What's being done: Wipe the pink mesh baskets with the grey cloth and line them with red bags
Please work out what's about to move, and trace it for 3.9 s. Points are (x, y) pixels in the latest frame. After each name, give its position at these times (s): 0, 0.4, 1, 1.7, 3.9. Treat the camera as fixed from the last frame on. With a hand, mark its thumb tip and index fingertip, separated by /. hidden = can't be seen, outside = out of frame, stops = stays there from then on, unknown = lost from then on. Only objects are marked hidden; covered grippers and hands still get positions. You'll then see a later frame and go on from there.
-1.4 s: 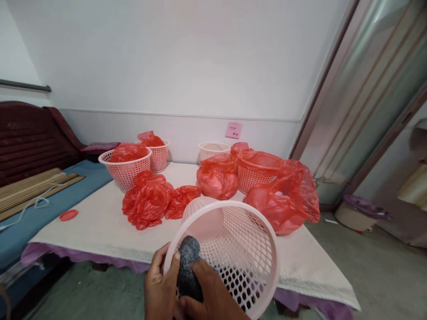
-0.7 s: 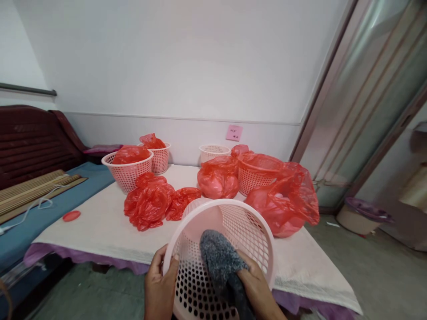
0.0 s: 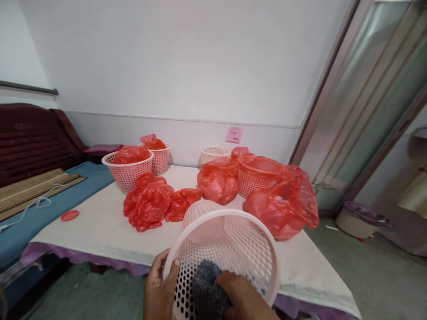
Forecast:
pink mesh basket: (219, 261) (219, 259) (220, 259) (217, 254) (225, 254)
grey cloth: (208, 286) (218, 287) (188, 269) (227, 280) (195, 271)
left hand: (179, 256)/(173, 251) (182, 252)/(175, 248) (181, 251)/(175, 246) (178, 237)/(173, 235) (184, 253)/(182, 248)
right hand: (226, 302)/(212, 289) (206, 310)/(199, 296) (187, 286)/(178, 264) (212, 300)/(218, 304) (194, 296)/(189, 280)

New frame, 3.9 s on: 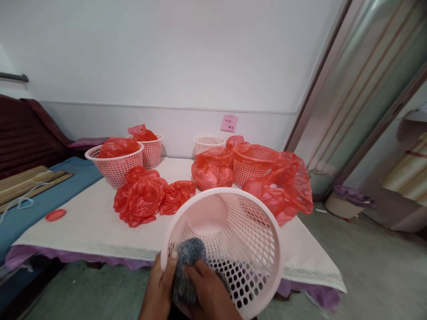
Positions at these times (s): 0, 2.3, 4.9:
grey cloth: (190, 265) (187, 252) (220, 276)
left hand: (176, 250)/(176, 242) (179, 260)/(182, 254) (173, 239)/(173, 230)
right hand: (189, 290)/(183, 275) (193, 270)/(184, 257) (218, 289)/(218, 295)

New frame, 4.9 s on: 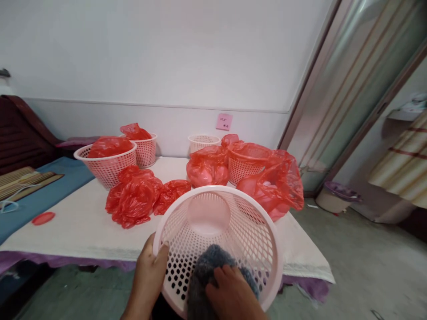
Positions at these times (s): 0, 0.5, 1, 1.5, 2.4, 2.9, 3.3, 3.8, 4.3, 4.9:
pink mesh basket: (217, 246) (210, 240) (217, 249) (225, 252) (221, 247) (221, 234) (219, 248) (223, 253) (222, 250) (220, 254)
grey cloth: (215, 274) (197, 273) (189, 266) (195, 234) (214, 277) (191, 258) (193, 246) (202, 239) (239, 254) (213, 244)
left hand: (167, 239)/(167, 230) (173, 219)/(173, 215) (169, 253)/(170, 243) (182, 257)/(180, 239) (172, 232)/(173, 227) (180, 244)/(180, 238) (177, 255)/(175, 242) (179, 262)/(178, 248) (181, 248)/(183, 237) (174, 248)/(177, 238)
right hand: (213, 287)/(213, 293) (198, 293)/(189, 282) (193, 300)/(190, 281) (196, 248)/(189, 230) (212, 298)/(211, 295) (197, 301)/(186, 266) (202, 265)/(193, 251) (205, 258)/(196, 242) (242, 264)/(238, 265) (219, 258)/(212, 254)

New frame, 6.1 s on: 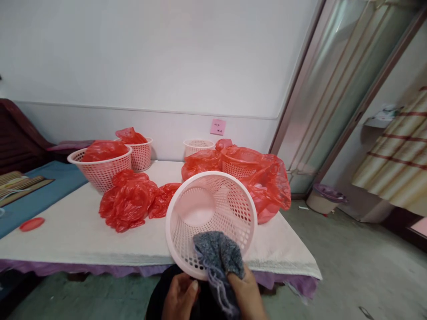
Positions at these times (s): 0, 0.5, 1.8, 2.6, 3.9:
pink mesh basket: (211, 225) (222, 237) (217, 249) (218, 248) (214, 248)
grey cloth: (219, 260) (202, 269) (203, 253) (203, 268) (235, 219)
left hand: (191, 274)/(188, 271) (188, 273)/(192, 267) (177, 253)/(176, 265) (173, 248)/(171, 260) (175, 262)/(177, 262)
right hand: (227, 269)/(222, 252) (220, 303)/(203, 279) (208, 267)/(205, 266) (218, 289)/(205, 283) (241, 218)/(239, 215)

